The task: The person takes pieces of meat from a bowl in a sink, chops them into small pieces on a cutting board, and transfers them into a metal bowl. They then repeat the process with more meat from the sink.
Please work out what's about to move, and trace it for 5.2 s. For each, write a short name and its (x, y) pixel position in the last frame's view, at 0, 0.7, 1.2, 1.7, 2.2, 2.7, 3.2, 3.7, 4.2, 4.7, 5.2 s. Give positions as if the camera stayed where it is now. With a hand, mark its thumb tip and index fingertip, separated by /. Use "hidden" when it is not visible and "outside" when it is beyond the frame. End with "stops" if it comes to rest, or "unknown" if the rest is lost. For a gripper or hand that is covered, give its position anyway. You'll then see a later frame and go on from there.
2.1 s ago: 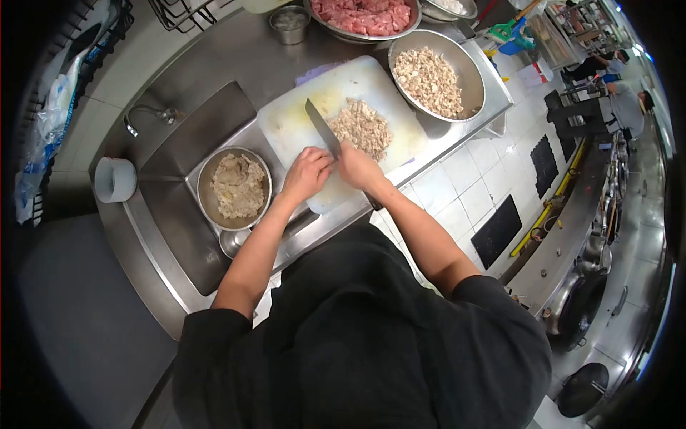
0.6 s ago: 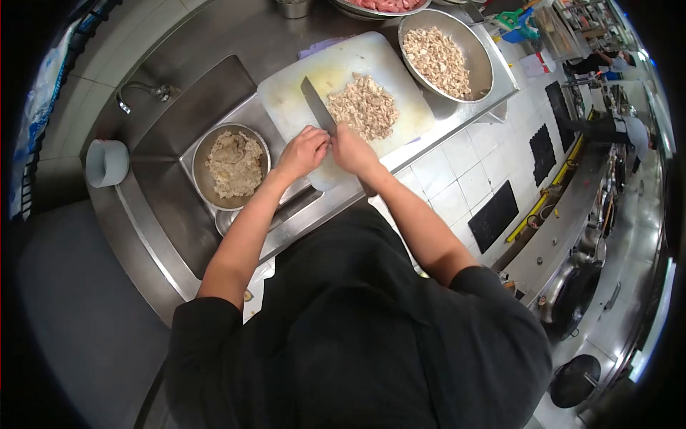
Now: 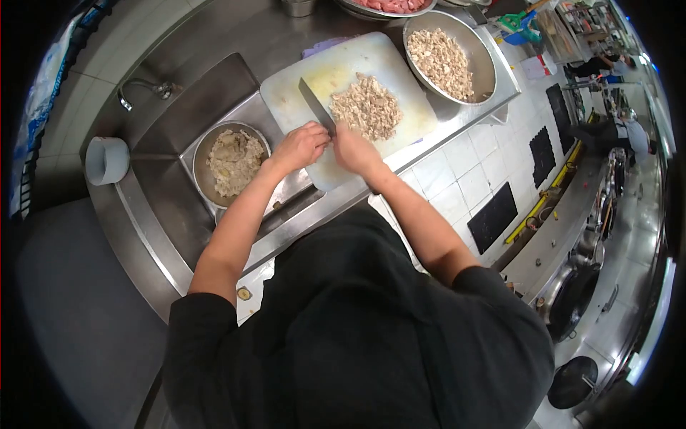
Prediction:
large kitchen knife: (323, 114) (344, 125) (328, 115) (330, 124) (330, 120) (325, 112) (322, 118) (317, 121) (370, 101) (405, 98) (420, 137)
left hand: (321, 150)/(328, 145) (315, 158)/(320, 142) (327, 149)/(330, 139) (324, 146)/(329, 140) (325, 145)/(329, 141) (323, 144)/(329, 140) (320, 143)/(324, 138) (315, 143)/(320, 138) (352, 171)/(358, 166) (360, 144)/(359, 138) (404, 99)/(384, 80)
right hand: (343, 141)/(343, 135) (363, 153)/(364, 144) (349, 144)/(349, 134) (348, 153)/(347, 145) (348, 145)/(346, 134) (339, 142)/(341, 133) (345, 146)/(344, 138) (330, 153)/(336, 143) (381, 124)/(386, 118) (414, 125)/(421, 122) (424, 149)/(419, 149)

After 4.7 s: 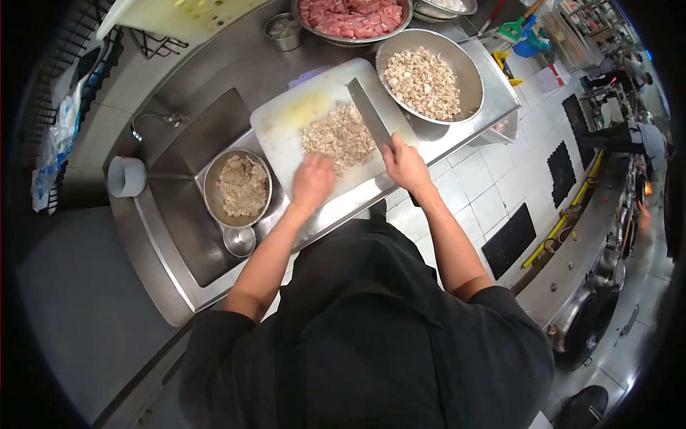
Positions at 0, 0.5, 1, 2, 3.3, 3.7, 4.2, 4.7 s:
large kitchen knife: (375, 123) (401, 161) (390, 137) (424, 161) (372, 159) (454, 125) (410, 136) (353, 142)
pile of chopped meat: (340, 138) (344, 140) (365, 127) (429, 65) (348, 121) (436, 52) hidden hidden
left hand: (333, 171)/(333, 165) (381, 124)/(362, 107) (389, 96)/(381, 86) (435, 56)/(432, 49) (356, 124)/(348, 116) (438, 51)/(427, 44) (336, 112)/(327, 98) (350, 171)/(302, 133)
right hand: (385, 150)/(394, 146) (404, 173)/(401, 174) (387, 147)/(391, 143) (440, 184)/(439, 179) (368, 165)/(369, 164) (458, 140)/(451, 139) (430, 161)/(429, 159) (390, 154)/(372, 139)

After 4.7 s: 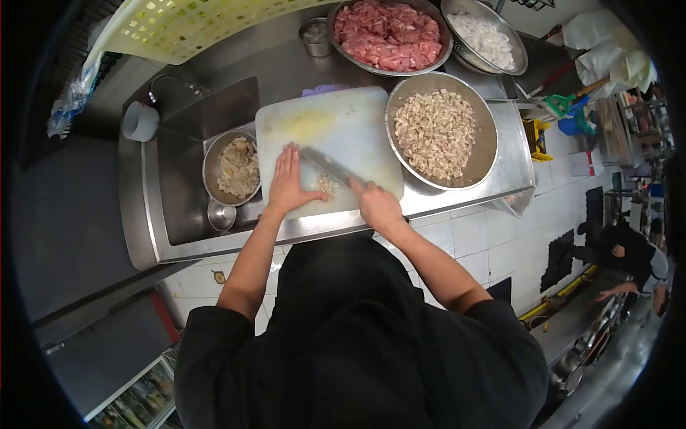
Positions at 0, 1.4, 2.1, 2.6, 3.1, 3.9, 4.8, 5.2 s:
large kitchen knife: (337, 172) (414, 223) (310, 161) (325, 168) (326, 167) (363, 166) (357, 169) (356, 169)
handful of pale meat pieces: hidden hidden hidden (238, 188) (233, 187) (330, 179) (343, 175) (337, 191)
left hand: (326, 197)/(294, 146) (458, 90)/(458, 85) (246, 119)/(245, 114) (242, 189)/(243, 178) (238, 185)/(235, 179) (309, 174)/(310, 161) (345, 189)/(347, 166) (342, 196)/(346, 176)
right hand: (368, 196)/(356, 175) (420, 250)/(424, 252) (326, 183)/(330, 178) (330, 191)/(339, 191) (330, 191)/(337, 191) (366, 194)/(371, 197) (362, 197)/(369, 199) (365, 207)/(369, 202)

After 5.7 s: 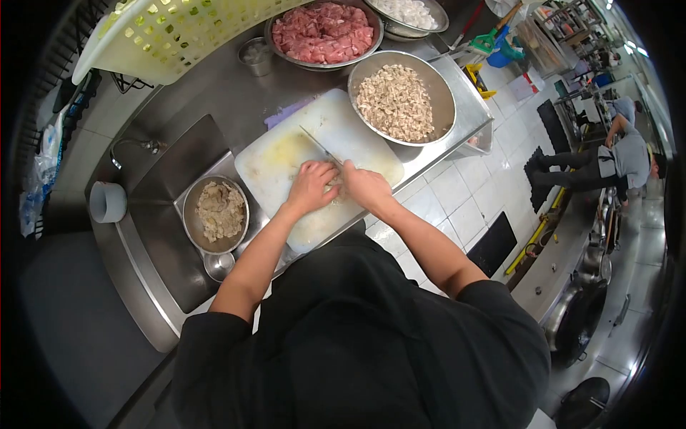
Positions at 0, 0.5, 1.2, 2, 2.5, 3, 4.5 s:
large kitchen knife: (327, 153) (324, 157) (323, 163) (325, 164) (337, 171) (330, 176) (328, 155)
right hand: (353, 178)/(354, 172) (357, 182)/(354, 175) (355, 186)/(353, 180) (353, 182)/(352, 177) (367, 192)/(365, 186) (360, 195)/(357, 189) (347, 181)/(348, 171)

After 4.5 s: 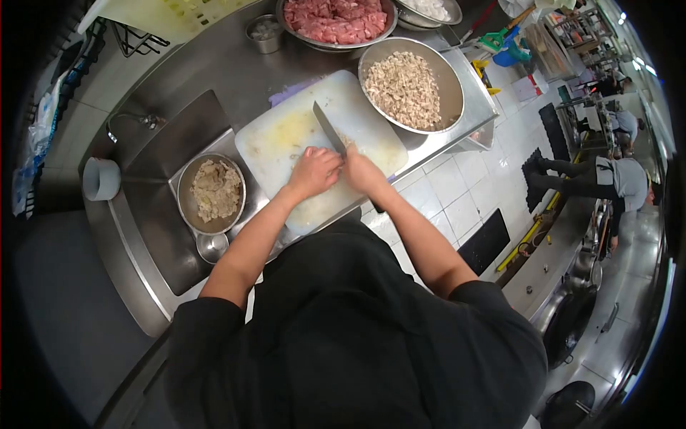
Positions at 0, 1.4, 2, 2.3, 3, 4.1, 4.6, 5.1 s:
large kitchen knife: (333, 136) (326, 145) (329, 143) (321, 148) (332, 151) (311, 144) (314, 160) (311, 152)
handful of pale meat pieces: (341, 153) (337, 152) (329, 160) (334, 155) stops
left hand: (336, 173)/(340, 165) (327, 177)/(330, 165) (324, 178)/(323, 161) (321, 179)/(322, 165) (322, 179)/(323, 164) (320, 178)/(320, 165) (316, 178)/(315, 166) (313, 180)/(313, 166)
right hand: (351, 164)/(352, 154) (345, 183)/(347, 172) (346, 169)/(346, 159) (339, 183)/(340, 174) (351, 179)/(353, 170) (330, 169)/(330, 161) (343, 188)/(342, 181) (334, 170)/(334, 163)

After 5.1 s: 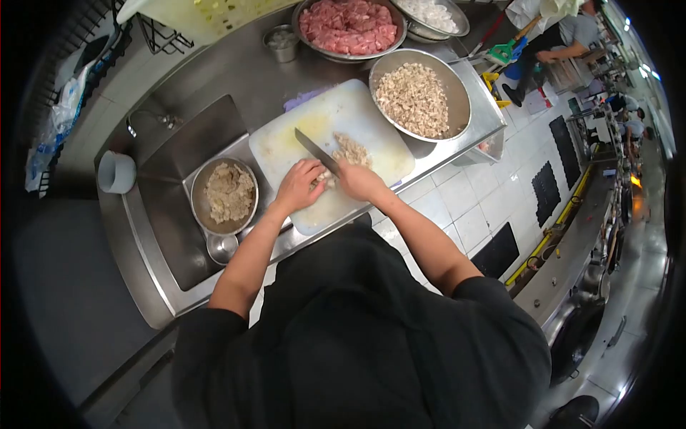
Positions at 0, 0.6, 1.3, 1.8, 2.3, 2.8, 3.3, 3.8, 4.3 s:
large kitchen knife: (323, 157) (334, 164) (325, 156) (324, 146) (320, 156) (318, 155) (319, 147) (328, 147) (324, 179)
handful of pale meat pieces: (344, 158) (345, 158) (345, 158) (347, 156) (346, 156) (350, 156) (351, 153) (328, 166) (337, 162)
left hand: (323, 183)/(324, 170) (331, 185)/(331, 173) (329, 184)/(330, 174) (325, 184)/(325, 174) (321, 184)/(322, 173) (322, 182)/(323, 174) (320, 183)/(319, 175) (310, 181)/(310, 174) (314, 184)/(314, 175)
right hand: (344, 175)/(344, 168) (355, 195)/(355, 185) (344, 190)/(347, 177) (337, 172)/(342, 166) (336, 176)/(337, 166) (330, 185)/(333, 175) (336, 174)/(337, 163) (345, 190)/(349, 179) (350, 206)/(352, 200)

